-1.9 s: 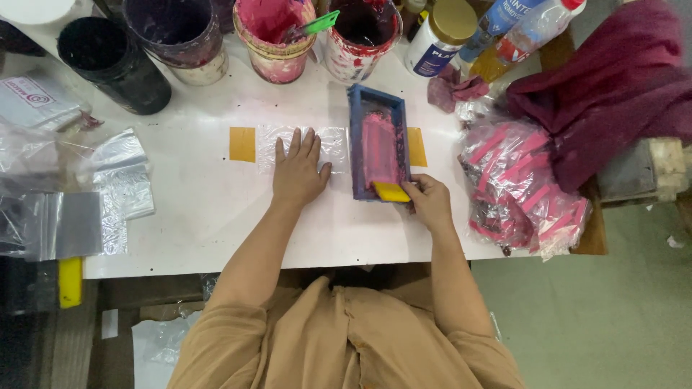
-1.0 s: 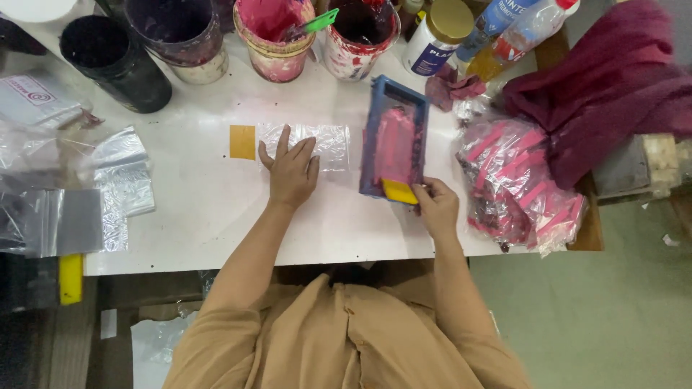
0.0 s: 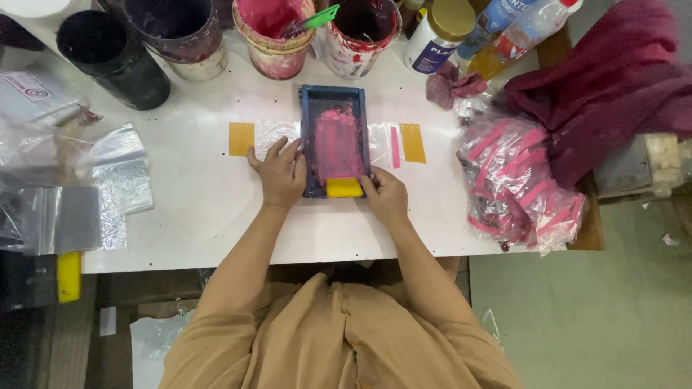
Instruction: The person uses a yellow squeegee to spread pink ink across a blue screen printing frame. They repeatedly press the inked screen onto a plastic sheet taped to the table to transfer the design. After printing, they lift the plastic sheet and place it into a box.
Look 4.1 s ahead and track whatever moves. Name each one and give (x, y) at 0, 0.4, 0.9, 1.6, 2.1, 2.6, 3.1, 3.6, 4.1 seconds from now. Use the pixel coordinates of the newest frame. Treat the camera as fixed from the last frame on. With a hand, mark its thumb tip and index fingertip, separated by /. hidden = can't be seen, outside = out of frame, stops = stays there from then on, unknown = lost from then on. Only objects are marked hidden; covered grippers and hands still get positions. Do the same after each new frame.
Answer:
left hand: (303, 156)/(302, 142) (302, 160)/(306, 147) (304, 163)/(309, 153) (303, 161)/(307, 152) (302, 160)/(306, 152) (309, 159)/(308, 150) (308, 159)/(308, 155) (312, 182)/(302, 123) (314, 183)/(313, 116)
right hand: (360, 177)/(363, 169) (362, 183)/(366, 172) (363, 185)/(367, 177) (362, 180)/(367, 171) (362, 179)/(368, 170) (362, 179)/(368, 172) (361, 179)/(368, 173) (376, 169)/(375, 134) (371, 163)/(362, 120)

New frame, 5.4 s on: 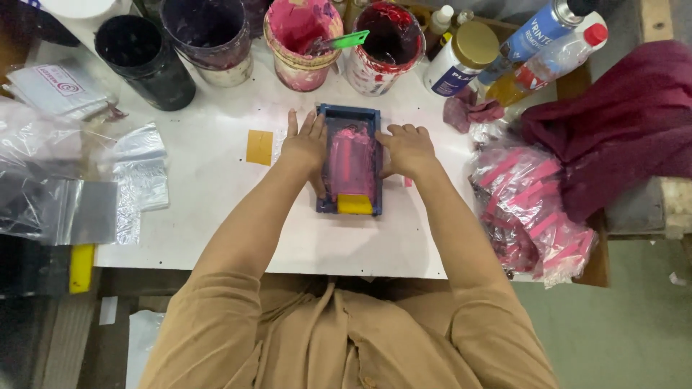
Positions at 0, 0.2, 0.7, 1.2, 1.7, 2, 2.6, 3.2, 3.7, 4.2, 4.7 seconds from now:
yellow squeegee: (355, 203) (355, 203) (350, 184) (341, 188) (367, 188) (362, 149) (351, 159) (356, 167) (347, 156) (352, 153) (347, 140)
left hand: (313, 195)/(325, 127) (318, 198)/(323, 126) (309, 188)/(326, 125) (306, 188)/(326, 126) (306, 186)/(327, 126) (307, 187)/(327, 127) (309, 190)/(327, 125) (306, 174)/(327, 127) (307, 175)/(328, 126) (311, 187)/(326, 125) (310, 182)/(327, 125)
right hand: (380, 176)/(377, 136) (377, 173)/(372, 136) (362, 189)/(361, 188) (352, 176)/(346, 181) (375, 173)/(372, 182) (371, 152)/(368, 144) (355, 167)/(355, 172) (369, 170)/(367, 166) (359, 160)/(355, 160) (364, 157)/(361, 152) (362, 134)/(360, 146)

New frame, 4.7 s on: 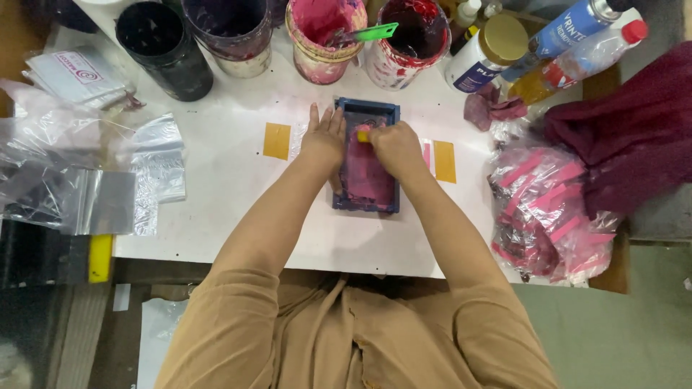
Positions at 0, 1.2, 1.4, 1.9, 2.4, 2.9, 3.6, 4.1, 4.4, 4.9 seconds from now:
yellow squeegee: (364, 136) (365, 140) (363, 159) (364, 197) (372, 200) stops
left hand: (327, 179)/(346, 121) (324, 167)/(348, 124) (323, 166)/(347, 123) (324, 168)/(347, 122) (335, 145)/(319, 111) (328, 163)/(329, 143) stops
right hand: (380, 131)/(377, 143) (375, 140)/(374, 147) (377, 160)/(372, 164) (373, 199)/(376, 205) (404, 189)/(405, 181) (389, 191)/(397, 183) stops

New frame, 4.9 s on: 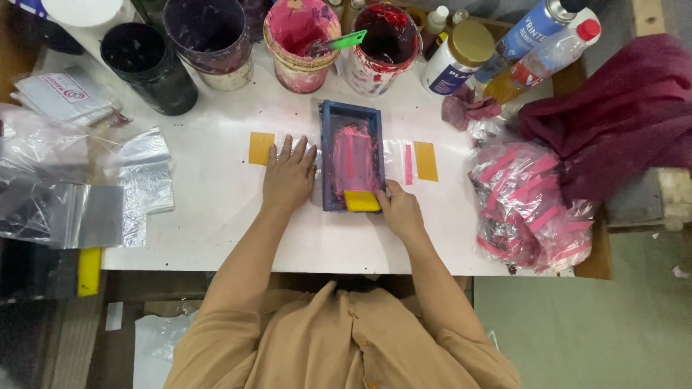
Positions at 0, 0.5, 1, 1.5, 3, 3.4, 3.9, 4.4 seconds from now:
blue screen printing frame: (353, 157) (353, 157) (352, 156) (415, 157) (324, 160) stops
left hand: (315, 165)/(316, 148) (316, 166)/(316, 148) (315, 165)/(316, 149) (314, 164)/(317, 145) (288, 182)/(282, 157) stops
right hand: (377, 192)/(381, 185) (377, 191)/(381, 185) (376, 192)/(380, 185) (427, 199)/(428, 192) (348, 201)/(356, 185) (347, 201)/(355, 185) (346, 196)/(355, 182) (342, 195)/(351, 181)

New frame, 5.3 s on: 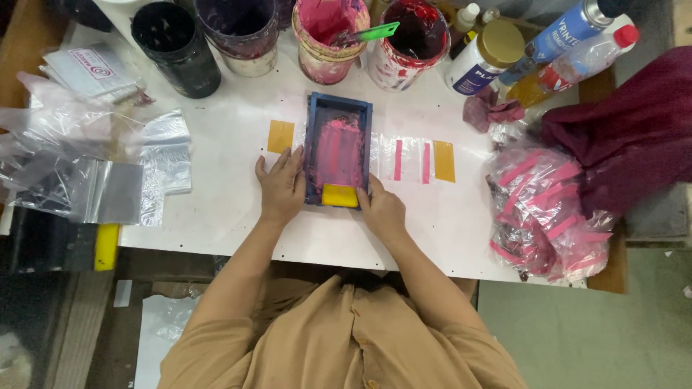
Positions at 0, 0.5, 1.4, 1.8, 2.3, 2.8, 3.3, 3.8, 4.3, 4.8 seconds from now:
yellow squeegee: (339, 196) (339, 196) (339, 196) (339, 195) (336, 194) (339, 174) (340, 157) (337, 189) (348, 152) (337, 140)
left hand: (300, 172)/(303, 147) (306, 175)/(307, 159) (305, 174)/(306, 160) (306, 189)/(307, 128) (306, 188)/(314, 125) (305, 189)/(316, 125) (299, 188)/(315, 123) (302, 191)/(314, 123) (297, 187)/(314, 123) (295, 186)/(314, 123)
right hand: (355, 190)/(365, 177) (356, 190)/(368, 169) (359, 190)/(364, 169) (347, 203)/(353, 183) (340, 215)/(345, 202) (351, 177)/(348, 172) (351, 159)/(349, 154) (352, 183)/(350, 186) (355, 153)/(349, 142) (344, 148)/(343, 151)

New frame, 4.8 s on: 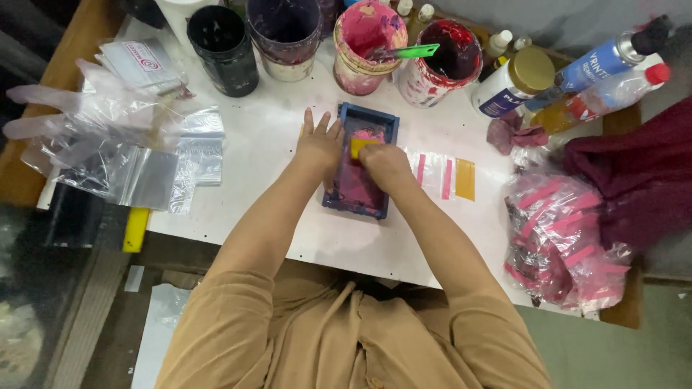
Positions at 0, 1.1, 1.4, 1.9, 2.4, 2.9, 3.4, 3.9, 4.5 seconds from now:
yellow squeegee: (362, 148) (375, 140) (369, 140) (358, 187) (370, 142) (364, 177) (356, 178) (366, 135) (361, 140)
left hand: (319, 189)/(342, 130) (320, 182)/(343, 130) (320, 177)/(345, 131) (314, 179)/(343, 130) (318, 185)/(343, 131) (318, 186)/(342, 131) (318, 177)/(344, 130) (321, 170)/(345, 131) (318, 167)/(345, 131)
right hand: (368, 157)/(366, 160) (381, 147)/(380, 140) (378, 142)/(378, 142) (367, 194)/(366, 199) (381, 142)/(378, 148) (374, 176)/(376, 183) (368, 181)/(366, 186) (374, 133)/(375, 142) (369, 138)/(368, 146)

